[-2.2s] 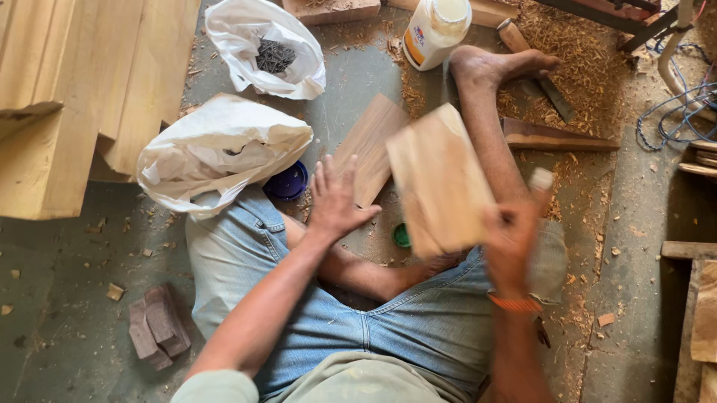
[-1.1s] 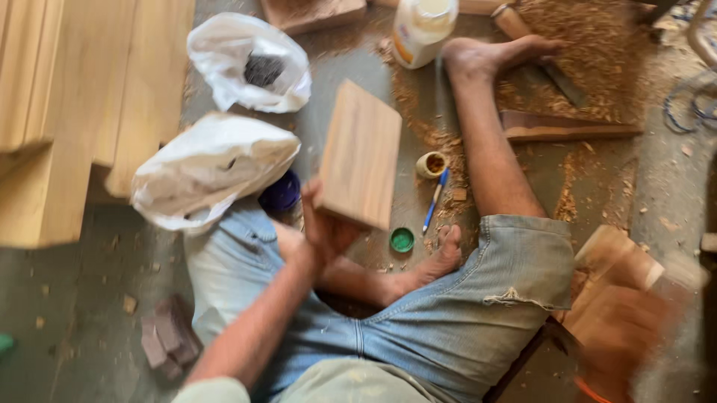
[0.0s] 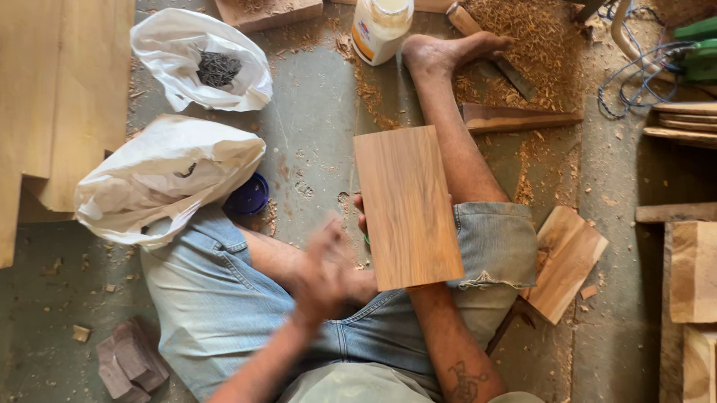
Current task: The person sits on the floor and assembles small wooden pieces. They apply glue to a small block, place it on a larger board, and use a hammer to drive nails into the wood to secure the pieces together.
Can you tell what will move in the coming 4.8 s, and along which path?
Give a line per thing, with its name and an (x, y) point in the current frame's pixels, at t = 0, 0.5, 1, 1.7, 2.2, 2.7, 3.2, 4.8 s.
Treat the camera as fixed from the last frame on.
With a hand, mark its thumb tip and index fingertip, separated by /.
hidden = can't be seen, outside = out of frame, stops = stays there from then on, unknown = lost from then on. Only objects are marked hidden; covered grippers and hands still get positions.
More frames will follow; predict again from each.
rectangular brown wooden board: (408, 208) (428, 158) (306, 140) (308, 124) stops
left hand: (342, 251)/(336, 221) (382, 225)/(376, 184) (337, 285)/(338, 284) (343, 229)/(337, 226) (363, 203)/(354, 172) (392, 149)/(376, 103) (399, 39)/outside unknown
right hand: (421, 203)/(406, 187) (417, 169)/(424, 155) (272, 140)/(314, 97) (409, 198)/(401, 172) (403, 185)/(401, 153) (413, 109)/(417, 72) (411, 25)/(388, 11) (431, 114)/(444, 74)

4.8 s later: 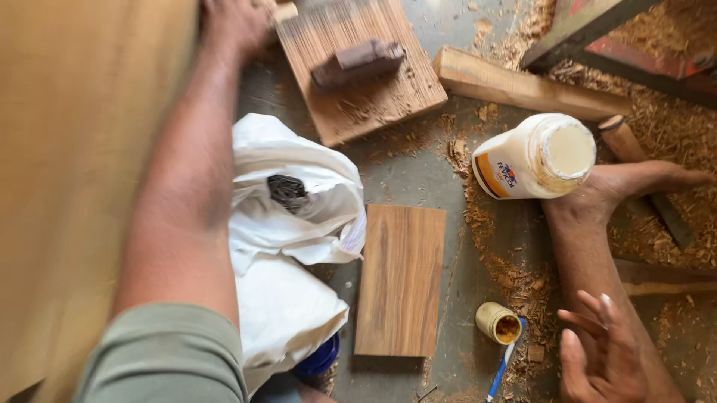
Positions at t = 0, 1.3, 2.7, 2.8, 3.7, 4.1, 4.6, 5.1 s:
rectangular brown wooden board: (400, 281) (400, 281) (395, 335) (396, 342) (403, 349) stops
small shaped pale wooden block: hidden outside (409, 378) (413, 391) outside stops
small shaped pale wooden block: hidden (364, 383) (301, 332) stops
blue and white pen: (504, 363) (504, 363) (504, 363) (504, 363) (547, 396) outside outside outside
blue pen cap: (520, 328) (520, 328) (520, 328) (520, 328) (549, 359) (562, 373) (406, 360) outside
small open yellowish jar: (499, 322) (499, 322) (499, 322) (499, 322) (499, 322) (500, 291) (493, 264) (493, 264)
right hand: (570, 334)/(610, 299) (455, 383)/(490, 336) (425, 387)/(483, 347) (476, 391)/(526, 359) (527, 400)/(595, 377) outside/(580, 385) outside outside

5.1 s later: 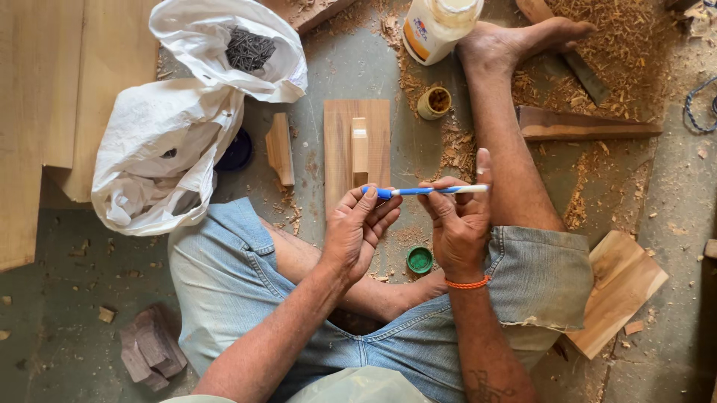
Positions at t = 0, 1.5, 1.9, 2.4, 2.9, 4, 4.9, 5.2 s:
small shaped pale wooden block: (360, 151) (360, 151) (358, 153) (354, 148) (354, 148) (373, 157) (362, 149) (361, 147)
blue and white pen: (439, 189) (419, 196) (425, 173) (397, 132) (393, 127) (475, 205) (427, 149) (400, 127)
blue pen cap: (378, 193) (313, 186) (282, 196) stops
left hand: (367, 189)/(373, 188) (329, 180)/(318, 160) (362, 151)/(326, 115) (360, 154)/(331, 119) (360, 154)/(335, 124) (407, 171)/(443, 165) (362, 149)/(327, 116) (364, 149)/(344, 118)
right hand: (435, 195)/(483, 153) (418, 195)/(413, 178) (422, 173)/(417, 168) (397, 138)/(409, 129) (392, 133)/(408, 126) (416, 270)/(412, 229) (429, 153)/(437, 140) (405, 129)/(412, 128)

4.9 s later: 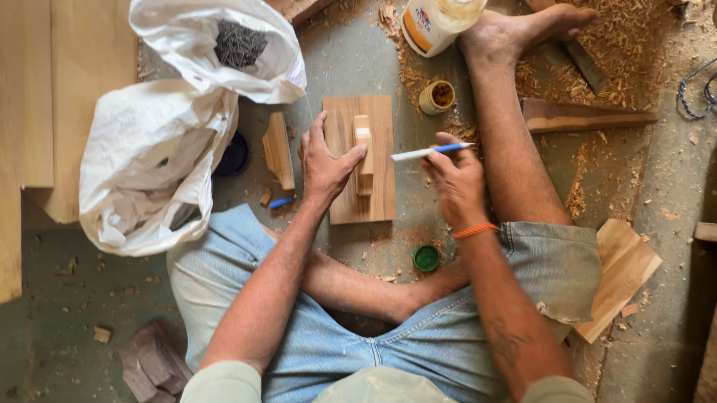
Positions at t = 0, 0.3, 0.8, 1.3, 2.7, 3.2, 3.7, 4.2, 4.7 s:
blue and white pen: (431, 151) (401, 127) (400, 125) (403, 185) (315, 184) (393, 142) (394, 156) (396, 157) (413, 157)
left hand: (362, 151)/(322, 116) (364, 152)/(341, 119) (364, 152)/(345, 122) (363, 154)/(335, 121) (391, 217)/(387, 194) (353, 154)/(349, 148) (364, 161)/(352, 148) stops
right hand: (432, 154)/(439, 139) (405, 127)/(411, 126) (404, 127)/(411, 127) (406, 186)/(412, 185) (319, 182)/(308, 185) (389, 143)/(385, 138) (378, 165)/(379, 156) (381, 165)/(383, 158) (423, 155)/(418, 155)

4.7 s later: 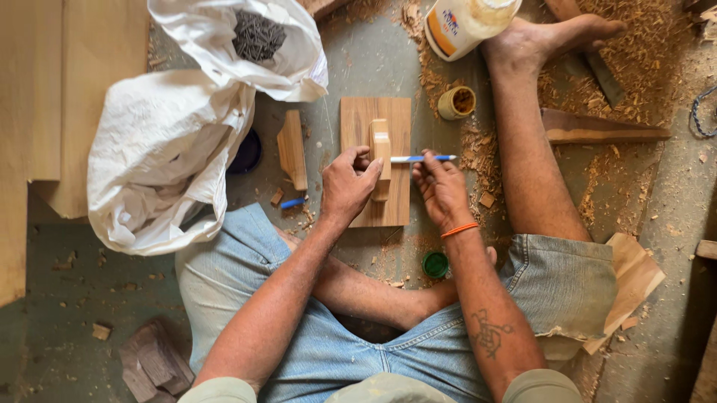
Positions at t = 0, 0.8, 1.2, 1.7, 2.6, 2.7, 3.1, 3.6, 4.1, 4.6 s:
small shaped pale wooden block: (381, 157) (380, 156) (378, 154) (385, 150) (388, 170) (389, 170) (384, 161) (379, 162) (378, 161) (373, 159)
blue and white pen: (423, 158) (423, 158) (417, 159) (405, 115) (335, 159) (336, 159) (378, 83) (374, 86) (373, 86) (459, 96)
left hand: (379, 162)/(366, 148) (377, 162)/(368, 147) (381, 179)/(380, 156) (384, 189)/(379, 155) (381, 186)/(376, 157) (382, 186)/(377, 159) (382, 178)/(379, 155) (379, 180)/(379, 160) (379, 179)/(378, 160) (362, 151)/(362, 130)
right hand: (432, 155)/(427, 155) (427, 158)/(427, 156) (422, 159)/(422, 154) (404, 121)/(403, 105) (329, 156)/(327, 157) (327, 156)/(327, 157) (373, 84)/(369, 75) (373, 84)/(372, 82) (372, 88)/(373, 86) (454, 108)/(455, 103)

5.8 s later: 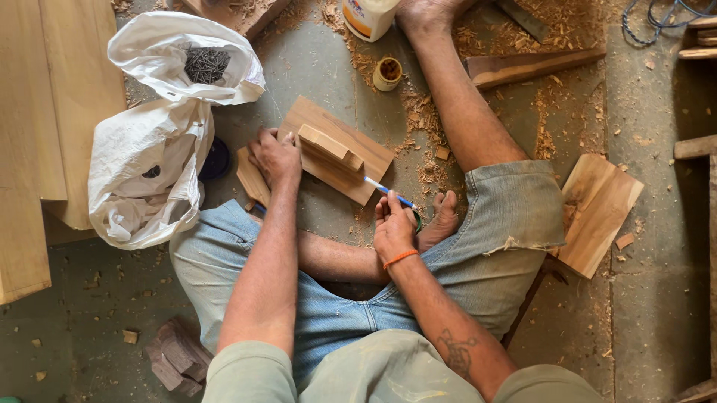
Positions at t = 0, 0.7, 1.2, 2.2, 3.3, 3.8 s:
rectangular brown wooden board: (333, 150) (334, 153) (332, 150) (331, 149) (313, 131) (306, 128)
small shaped pale wooden block: (332, 148) (332, 148) (332, 148) (332, 148) (317, 127) (313, 125)
blue and white pen: (391, 193) (391, 183) (390, 182) (389, 180) (389, 175) (363, 140)
left hand: (290, 137)/(273, 130) (288, 141)/(283, 129) (292, 140)/(291, 136) (293, 141)/(293, 134) (298, 121)/(257, 108) (292, 122)/(251, 111)
right hand: (395, 192)/(396, 194) (393, 183)/(395, 186) (393, 182)/(395, 184) (391, 180)/(393, 184) (394, 169)/(399, 163) (352, 145)/(367, 131)

